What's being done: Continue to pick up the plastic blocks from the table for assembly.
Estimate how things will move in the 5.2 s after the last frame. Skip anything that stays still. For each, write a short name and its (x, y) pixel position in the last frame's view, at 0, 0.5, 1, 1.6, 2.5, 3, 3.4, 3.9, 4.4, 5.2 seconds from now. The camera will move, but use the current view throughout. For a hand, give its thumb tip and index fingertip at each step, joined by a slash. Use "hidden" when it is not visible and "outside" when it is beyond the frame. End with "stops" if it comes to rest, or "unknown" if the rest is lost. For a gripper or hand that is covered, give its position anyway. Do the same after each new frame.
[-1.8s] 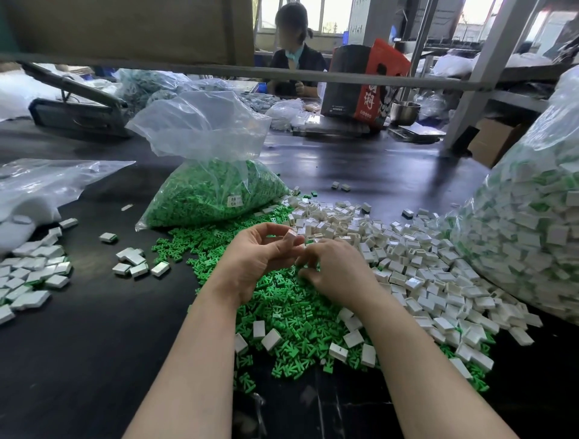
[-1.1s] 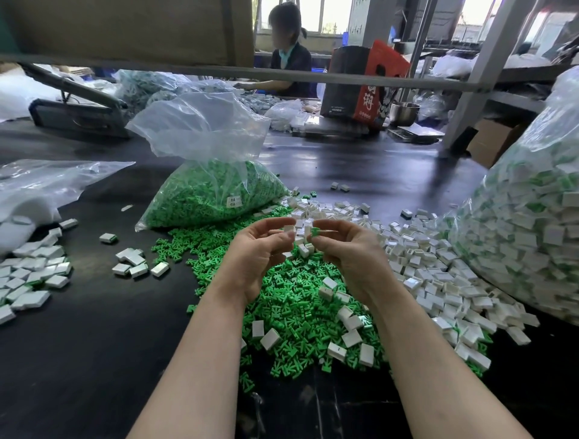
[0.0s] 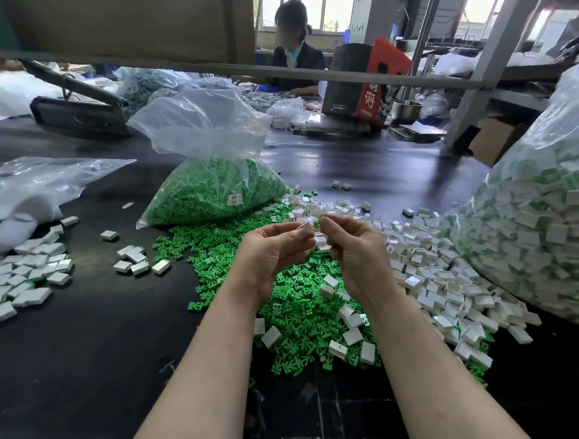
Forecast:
white plastic block: (307, 228) (308, 229) (305, 241) (306, 251) (308, 243) (306, 242) (306, 241) (306, 241) (306, 242) (307, 246)
green plastic clip: (318, 224) (314, 226) (311, 241) (310, 253) (313, 245) (312, 241) (312, 241) (312, 240) (310, 240) (311, 244)
left hand: (308, 232)/(305, 226) (311, 232)/(307, 229) (304, 243)/(303, 241) (305, 256)/(306, 249) (308, 251)/(310, 240) (308, 247)/(308, 241) (306, 248)/(308, 242) (304, 245)/(305, 240) (305, 248)/(306, 242) (306, 249)/(307, 244)
right hand: (322, 223)/(320, 220) (315, 227)/(318, 229) (312, 241)/(313, 245) (307, 255)/(311, 256) (314, 241)/(313, 250) (313, 243)/(317, 237) (312, 244)/(316, 239) (316, 242)/(320, 238) (309, 249)/(314, 243) (310, 246)/(310, 253)

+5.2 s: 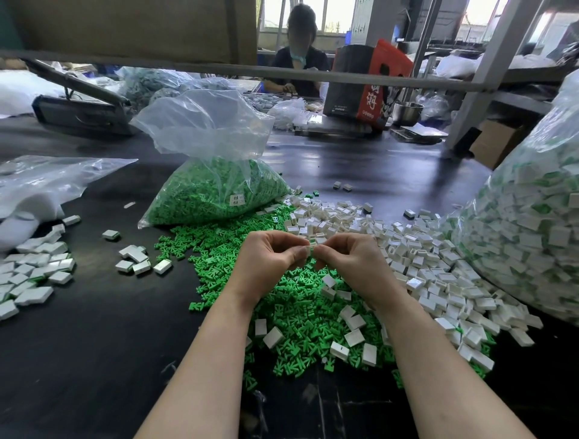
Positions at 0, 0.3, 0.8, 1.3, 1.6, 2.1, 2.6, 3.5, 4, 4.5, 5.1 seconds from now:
white plastic block: (309, 247) (311, 246) (312, 245) (310, 248) (311, 247) (310, 248) (310, 251) (309, 254) (307, 249) (307, 248) (308, 260)
left hand: (308, 250)/(310, 245) (310, 249)/(311, 242) (309, 245)/(312, 264) (310, 250)/(312, 267) (311, 251)/(313, 266) (310, 253)/(310, 269) (312, 254)/(307, 273) (311, 258)/(311, 273) (305, 253)/(309, 267) (308, 250)/(314, 263) (310, 263)/(306, 279)
right hand: (312, 247)/(312, 254) (314, 244)/(313, 263) (316, 246)/(312, 260) (311, 250)/(308, 262) (310, 251)/(307, 261) (309, 252)/(310, 266) (311, 256)/(310, 272) (310, 260)/(315, 277) (310, 250)/(311, 268) (310, 249)/(314, 268) (307, 262)/(314, 280)

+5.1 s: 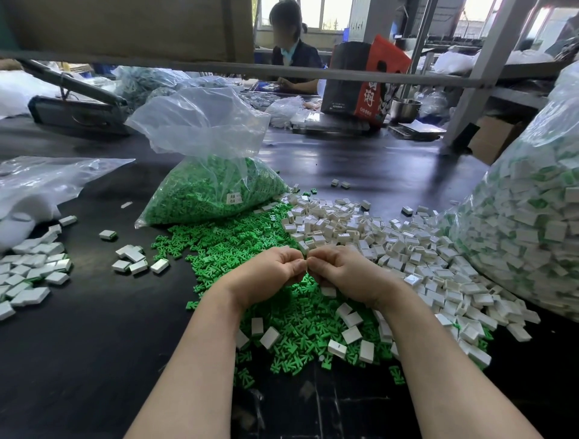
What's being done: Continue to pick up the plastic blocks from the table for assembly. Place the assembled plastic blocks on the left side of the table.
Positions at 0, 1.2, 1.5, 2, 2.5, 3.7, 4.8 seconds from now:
white plastic block: (305, 258) (308, 237) (310, 236) (313, 236) hidden hidden hidden
left hand: (307, 261)/(303, 276) (313, 241)/(315, 234) (313, 241)/(316, 232) (315, 239)/(319, 233) (308, 239)/(312, 242) (318, 237)/(311, 245) (193, 238)/(195, 246)
right hand: (303, 260)/(310, 278) (321, 215)/(299, 264) (319, 222)/(303, 254) (318, 222)/(305, 249) (310, 226)/(299, 251) (309, 232)/(289, 244) (321, 224)/(317, 241)

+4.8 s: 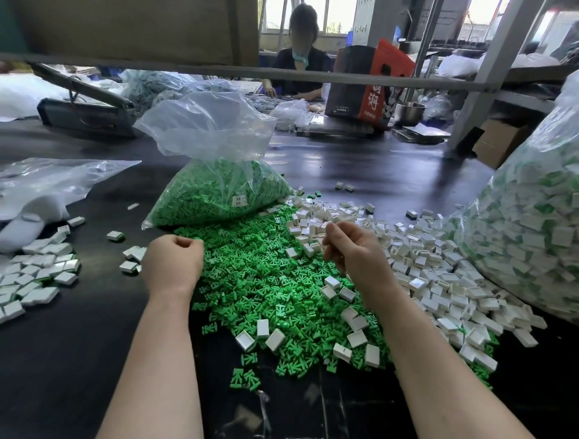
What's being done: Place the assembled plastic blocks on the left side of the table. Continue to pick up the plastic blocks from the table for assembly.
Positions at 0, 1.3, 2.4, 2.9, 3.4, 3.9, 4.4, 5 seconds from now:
white plastic block: hidden (319, 244) (298, 232) (307, 231) (309, 232) (308, 234) (311, 242) (311, 254)
green plastic clip: hidden hidden (309, 255) (318, 230) (315, 230) (313, 234) (314, 241) (314, 255)
left hand: (199, 240)/(201, 248) (320, 251)/(319, 245) (297, 237)/(296, 226) (303, 236)/(302, 228) (308, 238)/(306, 230) (309, 238)/(308, 229) (311, 246)/(311, 237) (312, 258)/(315, 247)
right hand: (326, 227)/(323, 244) (313, 254)/(319, 236) (311, 255)/(308, 251) (321, 232)/(319, 221) (318, 233)/(321, 228) (314, 237)/(317, 232) (316, 246)/(316, 249) (313, 257)/(316, 256)

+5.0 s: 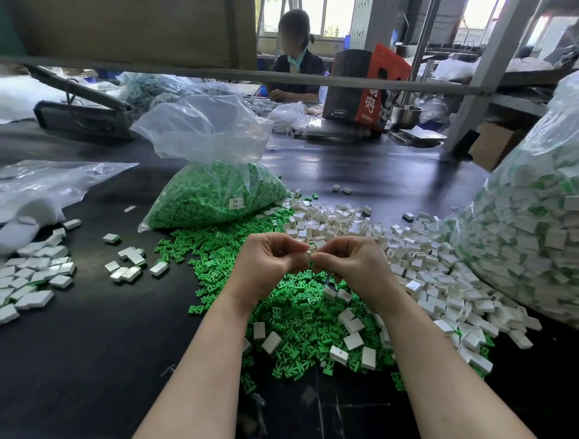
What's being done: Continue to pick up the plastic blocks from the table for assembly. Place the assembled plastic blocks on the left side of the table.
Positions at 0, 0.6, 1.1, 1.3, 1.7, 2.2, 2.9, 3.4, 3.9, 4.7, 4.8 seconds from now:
white plastic block: (308, 256) (308, 249) (309, 244) (306, 243) (311, 244) hidden hidden hidden hidden hidden hidden
green plastic clip: (310, 258) (311, 247) (312, 240) (310, 240) (313, 240) hidden hidden hidden hidden hidden hidden
left hand: (308, 260)/(312, 250) (310, 253)/(312, 241) (311, 248)/(312, 243) (311, 248)/(310, 239) (314, 245)/(315, 244) (313, 244)/(315, 246) (319, 246)/(318, 250) (314, 244)/(316, 247) (275, 231)/(279, 234) (163, 262)/(156, 250) (174, 253)/(169, 242)
right hand: (310, 259)/(312, 259) (311, 254)/(313, 254) (332, 224)/(318, 249) (327, 223)/(308, 258) (316, 234)/(302, 257) (311, 237)/(297, 252) (313, 241)/(297, 252) (312, 234)/(295, 248) (324, 225)/(310, 252) (332, 254)/(333, 255) (326, 259)/(325, 259)

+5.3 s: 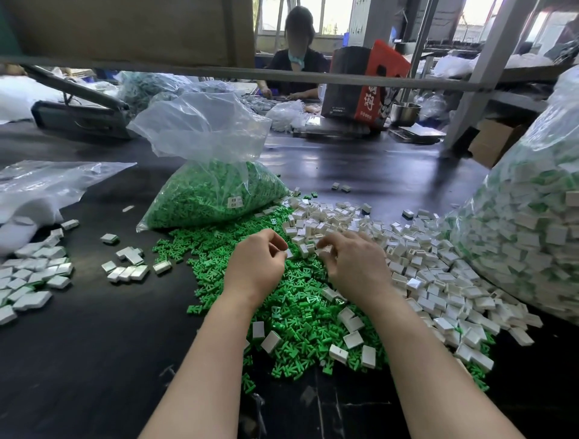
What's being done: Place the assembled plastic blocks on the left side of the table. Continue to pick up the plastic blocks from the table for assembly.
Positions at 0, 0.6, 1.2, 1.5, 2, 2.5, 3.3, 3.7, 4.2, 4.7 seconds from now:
white plastic block: (288, 253) (290, 253) (293, 235) (294, 236) (292, 234) (298, 235) (300, 234) (302, 242) (303, 253) (303, 259)
green plastic clip: hidden hidden hidden hidden hidden (311, 237) (305, 236) (306, 244) (307, 258) (305, 263)
left hand: (283, 250)/(286, 249) (293, 249)/(295, 248) (296, 236)/(293, 231) (298, 237)/(294, 235) (292, 237)/(289, 235) (300, 237)/(297, 234) (301, 239)/(302, 233) (300, 243)/(303, 238) (303, 253)/(307, 246) (300, 259)/(305, 252)
right hand: (319, 249)/(316, 240) (315, 253)/(313, 248) (307, 270)/(308, 259) (307, 266)/(310, 261) (297, 276)/(297, 266) (313, 238)/(310, 229) (306, 240)/(309, 233) (307, 244)/(306, 246) (309, 254)/(309, 259) (308, 263)/(308, 265)

